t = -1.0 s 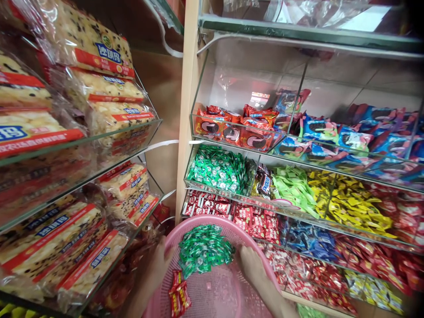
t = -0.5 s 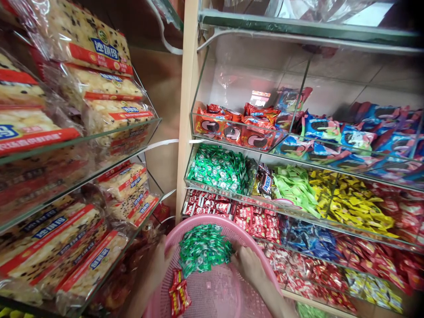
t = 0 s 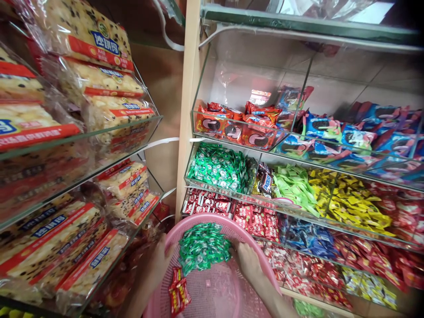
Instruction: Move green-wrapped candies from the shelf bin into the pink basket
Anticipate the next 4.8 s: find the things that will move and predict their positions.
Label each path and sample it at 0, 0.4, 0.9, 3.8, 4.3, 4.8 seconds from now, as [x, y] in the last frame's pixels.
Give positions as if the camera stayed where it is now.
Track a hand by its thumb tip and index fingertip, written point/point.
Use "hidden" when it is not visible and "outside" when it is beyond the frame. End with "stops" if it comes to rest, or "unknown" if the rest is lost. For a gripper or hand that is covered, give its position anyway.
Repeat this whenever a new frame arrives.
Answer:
pink plastic basket: [213, 277] [212, 278] [212, 279] outside outside outside
left hand: [173, 243]/[168, 241] [172, 243]/[168, 239] [173, 242]/[168, 239] [176, 286]/[176, 276] [167, 287]/[167, 275] [158, 284]/[159, 271]
right hand: [234, 249]/[231, 243] [235, 249]/[234, 250] [232, 249]/[230, 251] [258, 289]/[254, 288] [252, 281]/[243, 277] [239, 281]/[235, 280]

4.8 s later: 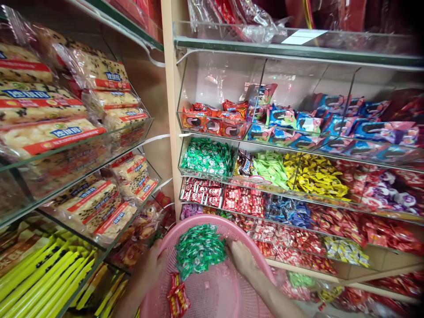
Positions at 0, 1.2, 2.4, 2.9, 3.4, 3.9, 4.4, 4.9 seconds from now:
pink plastic basket: [209, 279] [211, 249] [210, 249] [209, 249] [208, 247] [207, 247] [207, 249] [208, 255]
green-wrapped candy: hidden [215, 164] [211, 164] [208, 159] [203, 162] [206, 154] [203, 166] hidden
left hand: [163, 249]/[163, 242] [161, 242]/[162, 237] [159, 240]/[162, 234] stops
right hand: [228, 247]/[226, 247] [224, 170]/[217, 172] [212, 171]/[208, 167] [204, 158]/[209, 159] [201, 163]/[202, 161] [204, 157]/[208, 153] [197, 168]/[203, 167] [203, 159]/[206, 159]

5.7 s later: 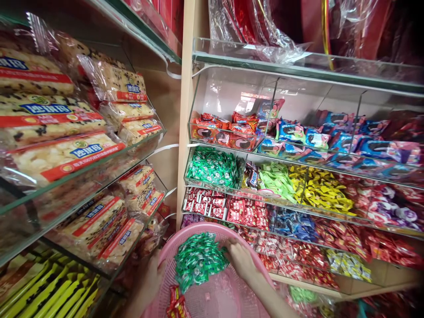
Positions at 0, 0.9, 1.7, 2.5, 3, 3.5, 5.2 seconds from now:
pink plastic basket: [212, 280] [210, 280] [210, 281] [219, 274] [218, 268] [212, 258] hidden
left hand: [162, 259]/[163, 253] [160, 261]/[162, 254] [160, 263]/[163, 257] [169, 258]/[169, 255] [211, 214]/[205, 223] [207, 217]/[199, 230] unknown

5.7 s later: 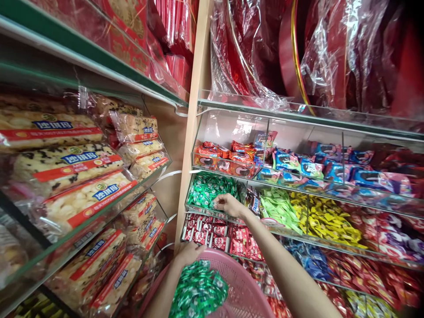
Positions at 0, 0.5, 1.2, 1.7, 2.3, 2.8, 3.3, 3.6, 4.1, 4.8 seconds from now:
pink plastic basket: hidden hidden [210, 298] [208, 305] [209, 309] outside outside outside outside outside
right hand: [214, 206]/[214, 206] [216, 209]/[215, 207] [220, 209]/[216, 206] [222, 209]/[218, 207] [223, 205]/[220, 205] [225, 207]/[221, 206] [220, 271]/[213, 266] [219, 270]/[214, 275] [221, 275]/[213, 273] [225, 278]/[215, 280]

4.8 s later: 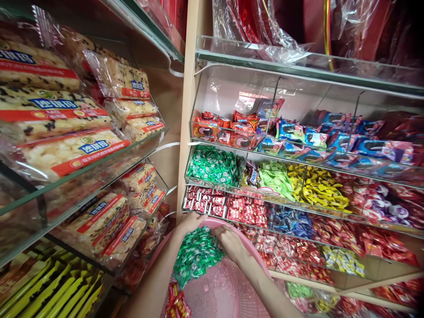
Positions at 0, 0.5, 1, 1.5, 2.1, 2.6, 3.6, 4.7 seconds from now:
pink plastic basket: [208, 278] [209, 278] [209, 278] [209, 279] [209, 280] [211, 281] [209, 281] [210, 261]
right hand: [221, 237]/[213, 239] [222, 229]/[215, 229] [222, 234]/[215, 234] [219, 234]/[214, 232] [222, 237]/[214, 235] [223, 240]/[217, 241] [223, 242]/[218, 244] unknown

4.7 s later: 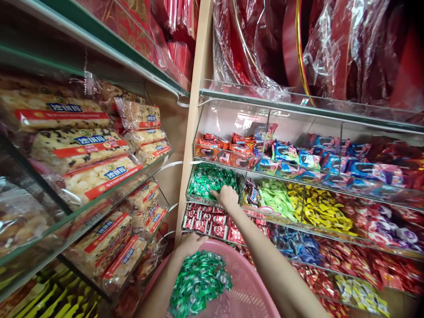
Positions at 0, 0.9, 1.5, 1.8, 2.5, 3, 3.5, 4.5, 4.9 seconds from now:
pink plastic basket: [211, 291] [210, 287] [207, 284] [207, 285] [206, 284] [206, 284] [206, 292] [205, 314] [205, 314]
green-wrapped candy: hidden [221, 186] [212, 191] [212, 191] [221, 189] [218, 191] hidden hidden hidden

